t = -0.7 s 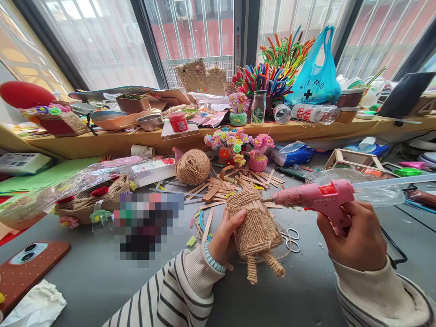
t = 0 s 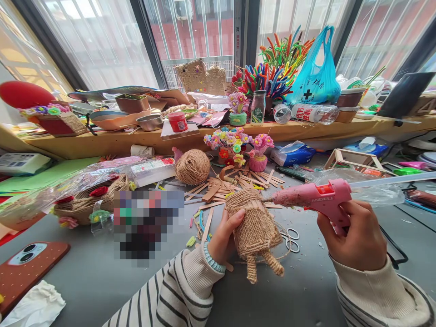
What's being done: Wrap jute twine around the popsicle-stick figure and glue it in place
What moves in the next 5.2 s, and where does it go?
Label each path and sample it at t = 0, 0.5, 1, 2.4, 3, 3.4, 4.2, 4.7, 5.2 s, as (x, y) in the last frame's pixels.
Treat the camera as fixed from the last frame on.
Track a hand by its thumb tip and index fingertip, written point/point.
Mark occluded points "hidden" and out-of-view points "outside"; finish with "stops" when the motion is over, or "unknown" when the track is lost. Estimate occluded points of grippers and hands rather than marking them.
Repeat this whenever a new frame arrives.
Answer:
twine-wrapped popsicle-stick figure: (253, 227) (254, 227) (240, 210) (237, 210) (256, 231) (261, 238) (263, 242) stops
pink hot glue gun: (321, 197) (321, 198) (322, 187) (294, 204) stops
loose strand of jute twine: (282, 256) (282, 256) (282, 256) (274, 249) (297, 215) (286, 227) (283, 232) stops
left hand: (245, 209)/(248, 197) (246, 210)/(244, 196) (225, 194)/(241, 193) (224, 192)/(238, 191) (255, 219)/(244, 200) (263, 229)/(247, 204) (265, 229)/(250, 206) (261, 225)/(250, 207) (258, 223)/(250, 208)
right hand: (320, 210)/(329, 203) (319, 209)/(330, 202) (309, 201)/(329, 194) (284, 251)/(284, 255) (312, 220)/(310, 221) (300, 228)/(296, 229) (297, 231)/(289, 232) stops

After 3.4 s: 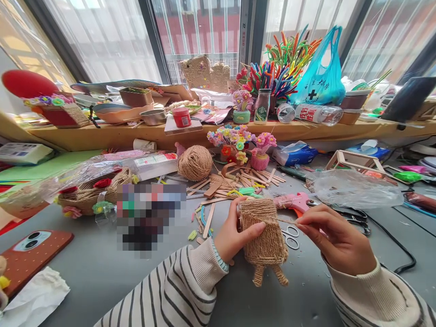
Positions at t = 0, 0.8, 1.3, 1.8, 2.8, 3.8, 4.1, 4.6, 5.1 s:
twine-wrapped popsicle-stick figure: (262, 233) (264, 237) (264, 238) (264, 238) (264, 240) (266, 242) stops
left hand: (265, 224)/(249, 200) (267, 224)/(252, 202) (263, 221)/(252, 204) (260, 218)/(251, 204) (262, 220)/(252, 203) (260, 217)/(256, 205) (256, 216)/(262, 204) unknown

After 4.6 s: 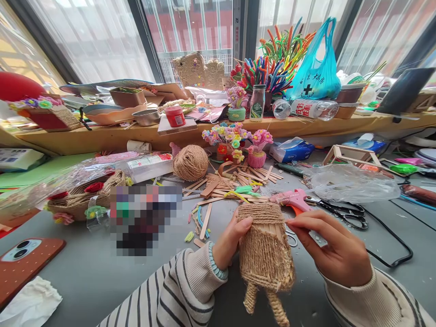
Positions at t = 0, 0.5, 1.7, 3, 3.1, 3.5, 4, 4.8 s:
right hand: (297, 226)/(288, 225) (298, 228)/(285, 222) (296, 228)/(284, 226) (298, 232)/(283, 228) (298, 232)/(284, 227) (297, 231)/(286, 228) (293, 229)/(290, 220) (286, 277)/(268, 221)

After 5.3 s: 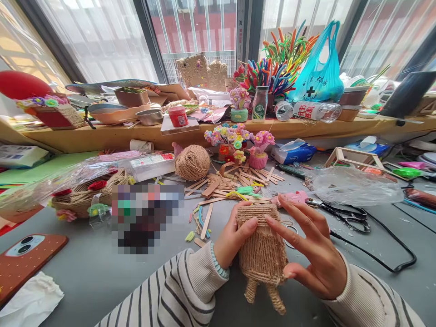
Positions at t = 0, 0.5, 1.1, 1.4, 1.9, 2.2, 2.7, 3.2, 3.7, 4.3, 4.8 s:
twine-wrapped popsicle-stick figure: (261, 244) (259, 245) (241, 220) (247, 230) (248, 235) (249, 234) (248, 234) (252, 240) stops
small silver scissors: (291, 233) (291, 233) (291, 233) (286, 234) (286, 237) (293, 234) (326, 226) (305, 253) (302, 253) (302, 251) (303, 249)
left hand: (258, 217)/(254, 205) (253, 217)/(254, 204) (224, 194)/(243, 196) (229, 197)/(248, 194) (229, 206)/(253, 204) (229, 203)/(252, 204) (229, 203)/(245, 194) (235, 212)/(244, 193) (235, 214)/(245, 194) stops
right hand: (285, 278)/(271, 219) (285, 279)/(274, 215) (289, 224)/(290, 226) (290, 236)/(288, 236) (295, 242)/(293, 241) (298, 238)/(298, 243) (320, 246)/(306, 253) (305, 278)/(301, 281) (310, 282)/(301, 284) (302, 268)/(308, 283) (299, 257)/(316, 277)

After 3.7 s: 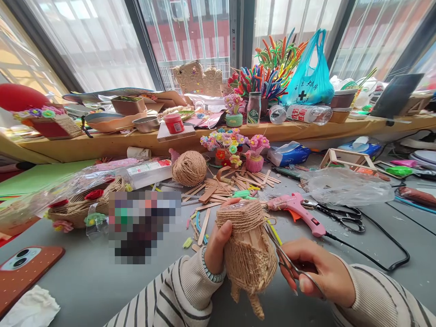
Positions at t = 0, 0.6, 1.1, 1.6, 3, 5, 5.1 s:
small silver scissors: (286, 259) (288, 256) (288, 255) (288, 254) (302, 247) (269, 236) (269, 236)
left hand: (229, 220)/(240, 199) (229, 221)/(240, 200) (230, 219)/(242, 201) (230, 219)/(242, 200) (235, 224)/(242, 199) (225, 206)/(242, 201) (234, 209)/(248, 209)
right hand: (300, 285)/(296, 288) (293, 272)/(303, 287) (290, 261)/(310, 280) (292, 261)/(313, 287) (313, 228)/(333, 277) (279, 228)/(274, 227) (283, 229)/(274, 221)

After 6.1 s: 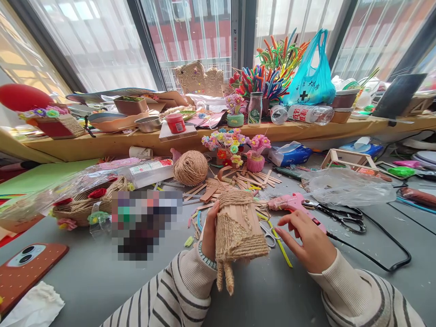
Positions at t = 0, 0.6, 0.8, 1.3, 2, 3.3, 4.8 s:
twine-wrapped popsicle-stick figure: (239, 227) (233, 220) (234, 221) (233, 222) (248, 249) (249, 249) (248, 245)
small silver scissors: (268, 235) (277, 241) (277, 238) (281, 224) (294, 253) (286, 255) (285, 252)
yellow-green pipe cleaner: (281, 246) (281, 246) (270, 227) (281, 245) (273, 238) stops
left hand: (223, 199)/(240, 193) (215, 192)/(230, 189) (217, 194)/(227, 189) (216, 197)/(231, 196) (230, 221)/(246, 202) stops
right hand: (275, 230)/(278, 230) (285, 241)/(282, 243) (283, 239)/(285, 244) (278, 227)/(286, 241) (340, 289)/(314, 304) (303, 274)/(307, 302) (289, 263)/(302, 278)

